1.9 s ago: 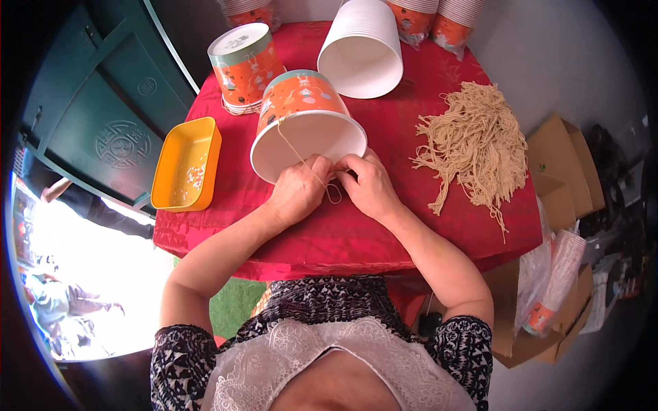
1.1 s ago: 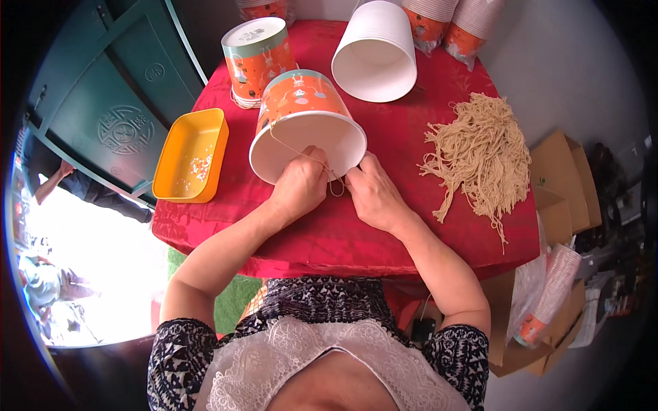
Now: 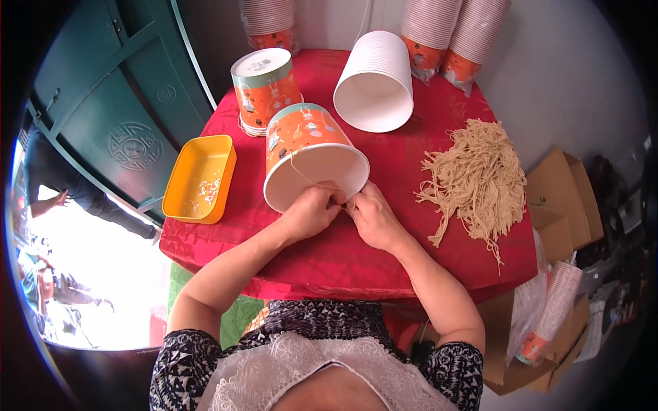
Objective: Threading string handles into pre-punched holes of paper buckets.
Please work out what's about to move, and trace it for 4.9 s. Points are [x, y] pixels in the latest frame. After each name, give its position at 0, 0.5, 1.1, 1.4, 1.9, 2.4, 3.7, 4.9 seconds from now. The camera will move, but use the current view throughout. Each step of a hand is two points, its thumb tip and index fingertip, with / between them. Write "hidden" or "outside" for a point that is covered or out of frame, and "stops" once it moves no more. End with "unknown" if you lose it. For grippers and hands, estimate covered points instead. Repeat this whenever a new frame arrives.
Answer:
tan string: [319, 186] [323, 185] [334, 189] [335, 201] [332, 199] [331, 197] [330, 203] [326, 206]
left hand: [335, 208]/[338, 205] [340, 209]/[339, 203] [337, 205]/[336, 204] [340, 201]/[337, 204] [341, 198]/[339, 202] [342, 198]/[339, 203] [339, 195]/[343, 194] [333, 207]/[331, 205]
right hand: [351, 208]/[352, 206] [350, 206]/[348, 201] [377, 207]/[378, 207] [377, 200]/[373, 200] [350, 205]/[348, 195] [354, 203]/[355, 199] [347, 202]/[348, 202] [346, 202]/[349, 200]

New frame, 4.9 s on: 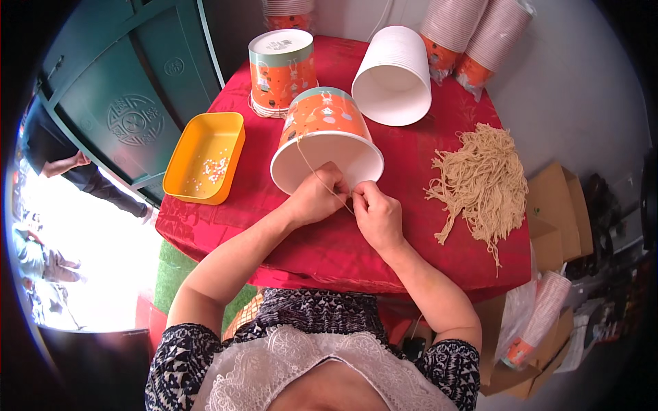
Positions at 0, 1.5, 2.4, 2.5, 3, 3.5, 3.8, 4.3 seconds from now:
right hand: [356, 193]/[360, 192] [355, 192]/[353, 192] [355, 193]/[359, 194] [354, 194]/[358, 195] [357, 195]/[362, 197] [360, 195]/[364, 198] [360, 195]/[364, 198] [367, 181]/[372, 192]

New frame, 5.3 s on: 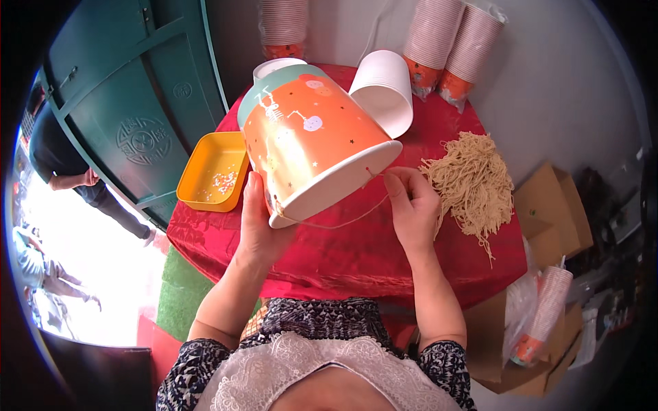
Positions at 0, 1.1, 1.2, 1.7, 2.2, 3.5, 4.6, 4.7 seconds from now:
orange printed paper bucket: [314, 142] [307, 155] [296, 150] [285, 147] [277, 149] [210, 58] [279, 73] [280, 78]
tan string: [347, 223] [321, 227] [342, 208] [320, 212] [328, 218] [227, 107] [282, 130] [282, 133]
left hand: [238, 174]/[281, 154] [229, 179]/[279, 165] [231, 179]/[269, 162] [258, 186]/[253, 153] [286, 207]/[224, 167] [211, 60]/[158, 50] [281, 75]/[244, 48] [284, 81]/[248, 54]
right hand: [389, 173]/[390, 174] [373, 185]/[369, 186] [371, 178]/[372, 172] [308, 225]/[309, 207] [316, 227]/[323, 231] [410, 239]/[404, 237] [407, 244]/[402, 243] [406, 244]/[403, 242]

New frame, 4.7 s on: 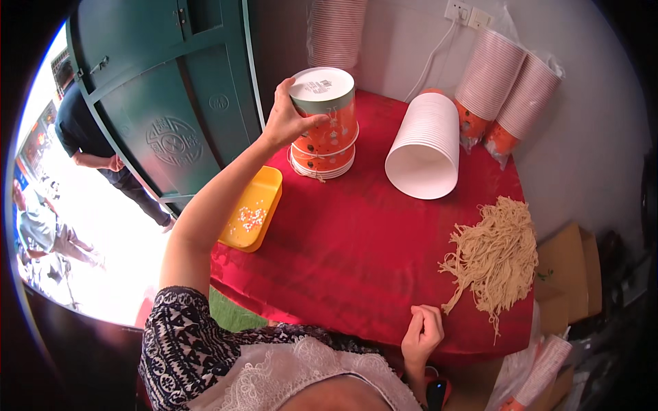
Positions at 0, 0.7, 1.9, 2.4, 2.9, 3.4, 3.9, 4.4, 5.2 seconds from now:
orange printed paper bucket: [324, 112] [325, 125] [325, 130] stops
orange printed paper bucket: [422, 170] [422, 170] [422, 170] [422, 170] [419, 168] [417, 171] [413, 198] [368, 210] [367, 219]
left hand: [327, 119]/[291, 78] [328, 131]/[296, 91] [326, 136]/[297, 95] [369, 155]/[363, 148] [389, 159]/[379, 157] [383, 158]/[378, 162] [370, 179]/[378, 156] [330, 180]/[344, 163] [308, 225]/[319, 213]

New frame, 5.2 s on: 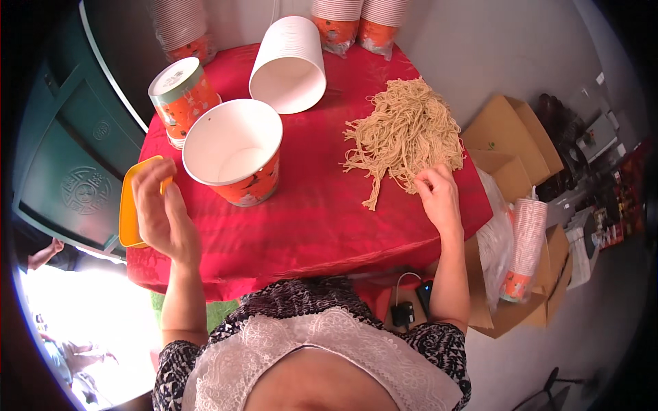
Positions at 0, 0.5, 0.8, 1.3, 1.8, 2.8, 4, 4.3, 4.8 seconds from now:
tan string: hidden [406, 171] [364, 175] [333, 189] [302, 201] [318, 187] [339, 193] stops
left hand: [171, 182]/[172, 166] [262, 233]/[272, 225] [287, 233]/[290, 232] [279, 222]/[280, 195] [285, 208]/[288, 205] [278, 206]/[281, 208] [229, 179]/[234, 205] [200, 156]/[209, 184] [215, 145]/[219, 158]
right hand: [419, 180]/[421, 178] [398, 183]/[402, 182] [363, 185]/[361, 189] [309, 209]/[311, 211] [310, 196]/[308, 206] [327, 183]/[327, 191] [283, 198]/[288, 204] [282, 188]/[288, 193] [277, 181]/[282, 186]

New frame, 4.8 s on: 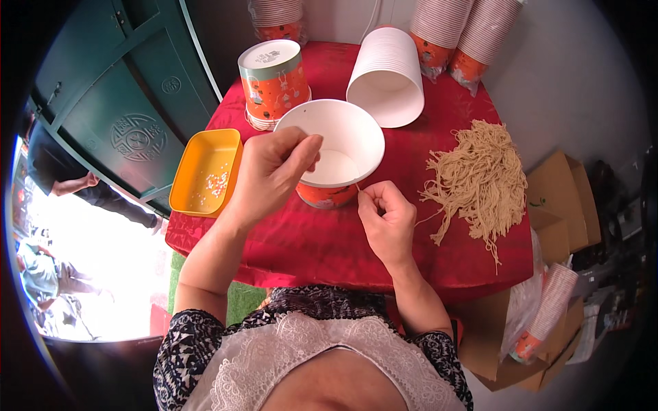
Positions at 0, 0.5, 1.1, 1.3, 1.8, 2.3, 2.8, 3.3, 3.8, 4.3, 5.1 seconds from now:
orange printed paper bucket: [331, 152] [328, 149] [319, 141] [314, 138] [318, 141] stops
tan string: [416, 224] [412, 227] [394, 242] [392, 240] [391, 239] [391, 240] [391, 229] [382, 229] stops
left hand: [317, 143]/[315, 157] [343, 181]/[353, 179] [346, 188]/[340, 188] [333, 175]/[328, 177] [339, 182]/[333, 184] [346, 173]/[344, 181] [349, 182]/[348, 180] [349, 181]/[347, 179] [345, 182]/[346, 180] [351, 179]/[348, 177] [343, 186]/[343, 182]
right hand: [362, 194]/[366, 201] [359, 187]/[363, 191] [361, 176]/[363, 199] [346, 169]/[349, 180] [351, 171]/[360, 183] [354, 175]/[362, 180] [359, 176]/[359, 184] [361, 176]/[360, 173] [354, 176]/[350, 165] [356, 176]/[359, 175] [357, 179]/[356, 171]

